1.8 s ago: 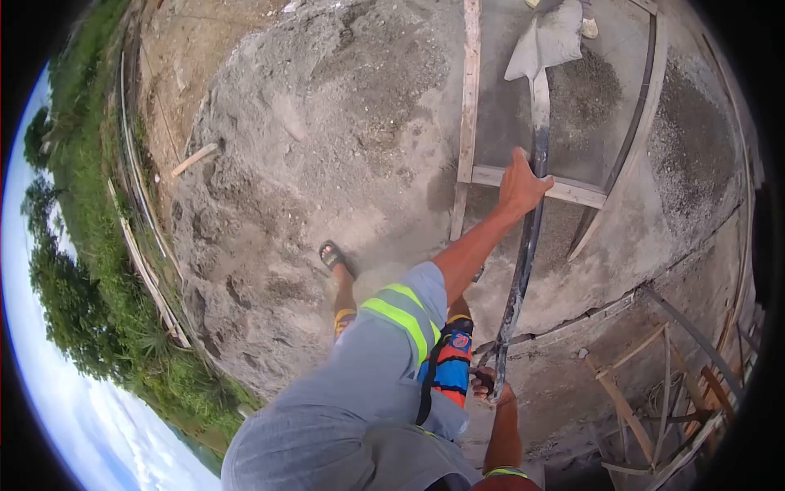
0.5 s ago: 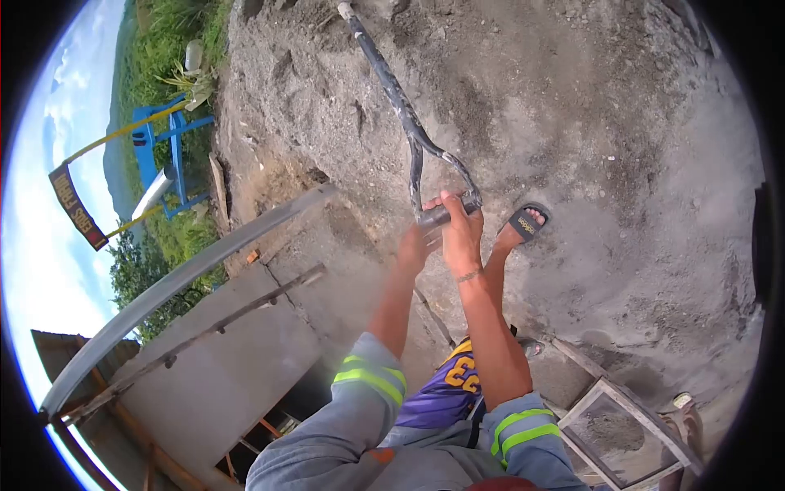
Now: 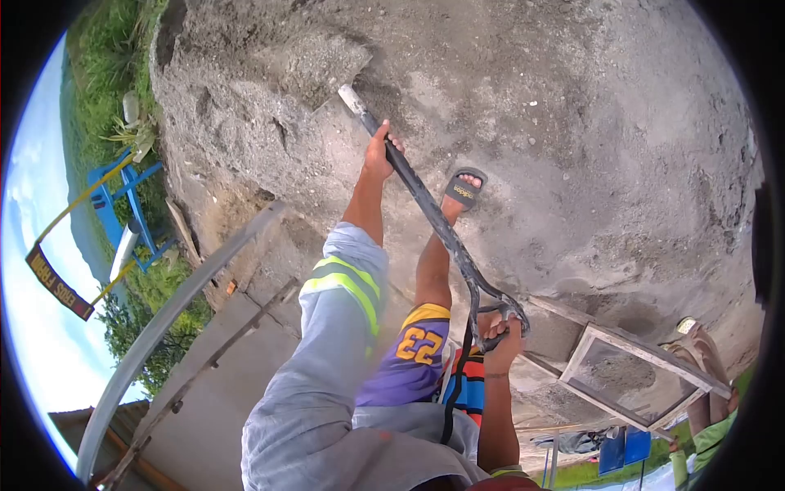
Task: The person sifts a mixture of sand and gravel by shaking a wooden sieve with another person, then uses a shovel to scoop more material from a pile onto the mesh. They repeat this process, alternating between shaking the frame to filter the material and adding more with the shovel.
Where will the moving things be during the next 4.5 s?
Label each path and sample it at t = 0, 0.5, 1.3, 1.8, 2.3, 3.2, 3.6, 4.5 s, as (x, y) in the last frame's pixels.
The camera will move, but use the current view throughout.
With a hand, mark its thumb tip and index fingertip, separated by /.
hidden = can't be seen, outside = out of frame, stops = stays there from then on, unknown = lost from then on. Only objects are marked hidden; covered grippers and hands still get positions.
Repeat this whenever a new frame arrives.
metal shovel with black handle: (405, 172) (502, 272) (570, 378) (595, 388) (499, 281) (414, 152) stops
wooden-framed mesh sieve: (632, 378) (632, 378) (632, 378) (632, 378) (632, 378) (632, 378) (590, 333) (589, 466)
left hand: (383, 122)/(394, 131) (528, 261)/(523, 262) (572, 423)/(568, 419) (582, 437)/(587, 426) (510, 289)/(510, 291) (535, 324)/(533, 317) (553, 302)/(559, 288) (490, 400)/(493, 389)
right hand: (509, 319)/(506, 322) (522, 398)/(516, 403) (466, 438)/(463, 439) (475, 432)/(470, 429) (572, 422)/(563, 429) (528, 367)/(527, 367) (530, 364)/(531, 364) (480, 441)/(480, 436)

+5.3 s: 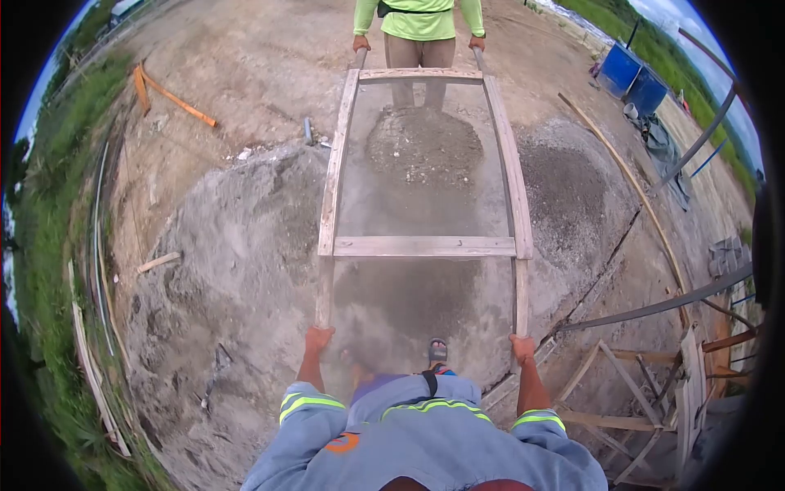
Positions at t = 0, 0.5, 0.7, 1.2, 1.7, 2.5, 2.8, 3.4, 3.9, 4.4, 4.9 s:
wooden-framed mesh sieve: (423, 157) (429, 157) (431, 117) (425, 194) (429, 126) (442, 117) (442, 173) (442, 113) (445, 192) (445, 129) (444, 184)
left hand: (332, 330)/(322, 333) (336, 332)/(326, 335) (326, 274)/(316, 278) (333, 389)/(324, 386) (324, 289)/(314, 293) (327, 268)/(320, 271) (337, 357)/(326, 354) (329, 266)/(320, 270) (335, 384)/(326, 384) (336, 291)/(328, 293) (338, 372)/(326, 370)
right hand: (511, 336)/(518, 341) (516, 339)/(522, 344) (534, 282)/(537, 288) (503, 395)/(510, 400) (532, 298)/(533, 303) (538, 284)/(540, 291) (512, 369)/(516, 373) (537, 284)/(539, 290) (508, 396)/(512, 400) (537, 300)/(541, 307) (509, 383)/(514, 387)

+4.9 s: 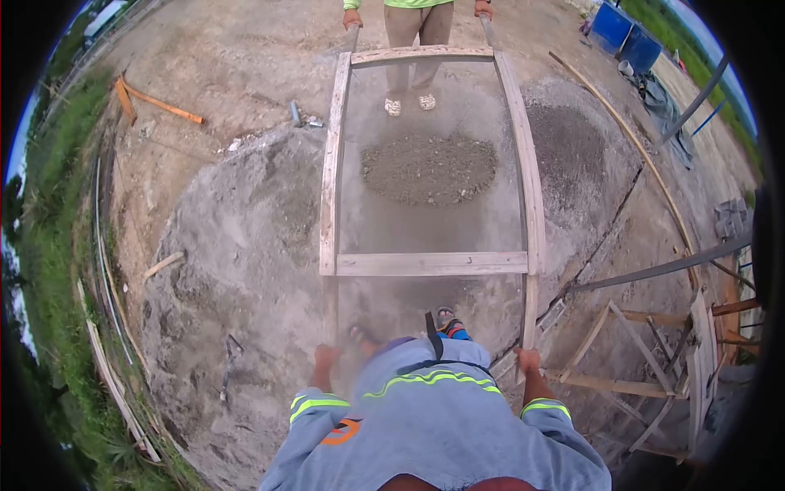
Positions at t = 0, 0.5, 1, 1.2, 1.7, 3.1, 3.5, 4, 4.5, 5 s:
wooden-framed mesh sieve: (428, 150) (428, 119) (420, 129) (419, 89) (427, 167) (423, 97) (432, 164) (423, 103) (433, 152) (424, 122)
left hand: (343, 351)/(332, 349) (344, 304)/(334, 308) (335, 320)/(327, 322) (321, 257)/(315, 261) (347, 372)/(339, 372) (322, 270)/(315, 272) (343, 374)/(333, 375) (322, 273)/(313, 275) (345, 358)/(334, 360) (339, 308)/(331, 313)
right hand: (515, 351)/(520, 355) (533, 291)/(540, 296) (515, 316)/(522, 319) (541, 246)/(542, 253) (521, 365)/(523, 368) (544, 260)/(548, 267) (523, 369)/(526, 374) (538, 270)/(542, 274) (520, 355)/(525, 357) (528, 298)/(534, 302)

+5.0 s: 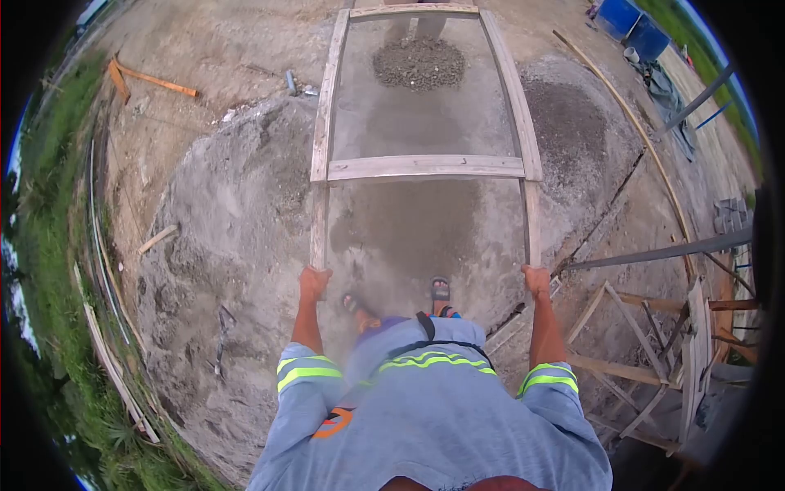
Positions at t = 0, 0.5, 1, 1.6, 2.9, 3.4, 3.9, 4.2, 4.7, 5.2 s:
metal shovel with black handle: (222, 341) (222, 341) (222, 341) (222, 341) (222, 341) (222, 341) (222, 341) (222, 341) (222, 341) (198, 366)
wooden-framed mesh sieve: (421, 83) (430, 92) (427, 77) (380, 71) (478, 66) (406, 161) (404, 186) (394, 141) stops
left hand: (330, 273)/(322, 278) (338, 295)/(328, 300) (341, 271)/(330, 275) (266, 268)/(260, 266) (388, 265)/(369, 257) (355, 265)/(345, 261) (361, 261)/(350, 258) (370, 306)/(367, 308) (310, 389)/(315, 391) (216, 369)/(219, 360)
right hand: (524, 268)/(530, 273) (520, 291)/(523, 296) (531, 262)/(534, 267) (460, 262)/(463, 275) (532, 230)/(534, 234) (474, 254)/(476, 254) (463, 250)/(465, 252) (432, 271)/(436, 271) (239, 301)/(243, 301) (208, 343)/(209, 343)

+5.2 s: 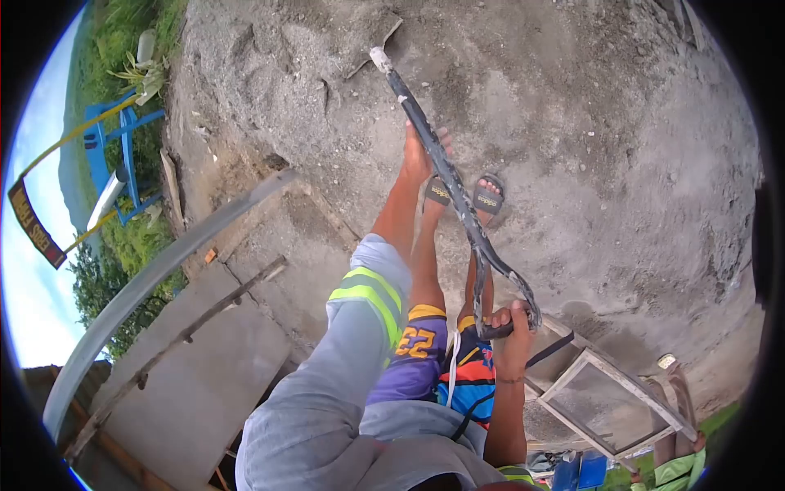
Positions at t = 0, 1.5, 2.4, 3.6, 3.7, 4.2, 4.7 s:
metal shovel with black handle: (423, 129) (522, 375) (581, 413) (380, 141) (380, 140) (429, 194) (509, 306)
left hand: (410, 122)/(437, 126) (538, 397)/(535, 394) (578, 441)/(588, 433) (368, 101)/(366, 105) (368, 102)/(366, 107) (433, 168)/(431, 175) (528, 305)/(523, 304)
right hand: (516, 303)/(515, 309) (445, 454)/(442, 454) (485, 430)/(487, 431) (472, 257)/(468, 263) (473, 259)/(468, 265) (509, 341)/(504, 341) (494, 418)/(488, 420)

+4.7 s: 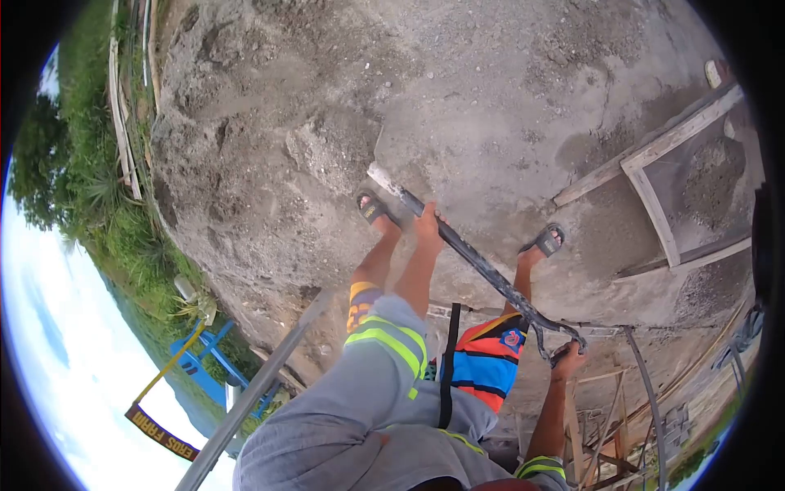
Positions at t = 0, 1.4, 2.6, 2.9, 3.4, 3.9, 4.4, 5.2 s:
metal shovel with black handle: (432, 221) (651, 241) (392, 171) stops
wooden-framed mesh sieve: (699, 182) (699, 182) (699, 182) (699, 182) (668, 232) hidden hidden hidden
left hand: (434, 202)/(431, 207) (678, 288)/(670, 275) (540, 250)/(533, 246) (594, 196)/(587, 178) (594, 213)/(589, 200) (580, 340)/(568, 322) (713, 342)/(700, 317) (695, 319)/(687, 297)
right hand: (575, 340)/(568, 349) (612, 416)/(606, 419) (590, 261)/(585, 268) (628, 278)/(631, 279) (634, 299)/(634, 298) (613, 401)/(616, 398) (686, 411)/(684, 405) (681, 416)/(677, 411)

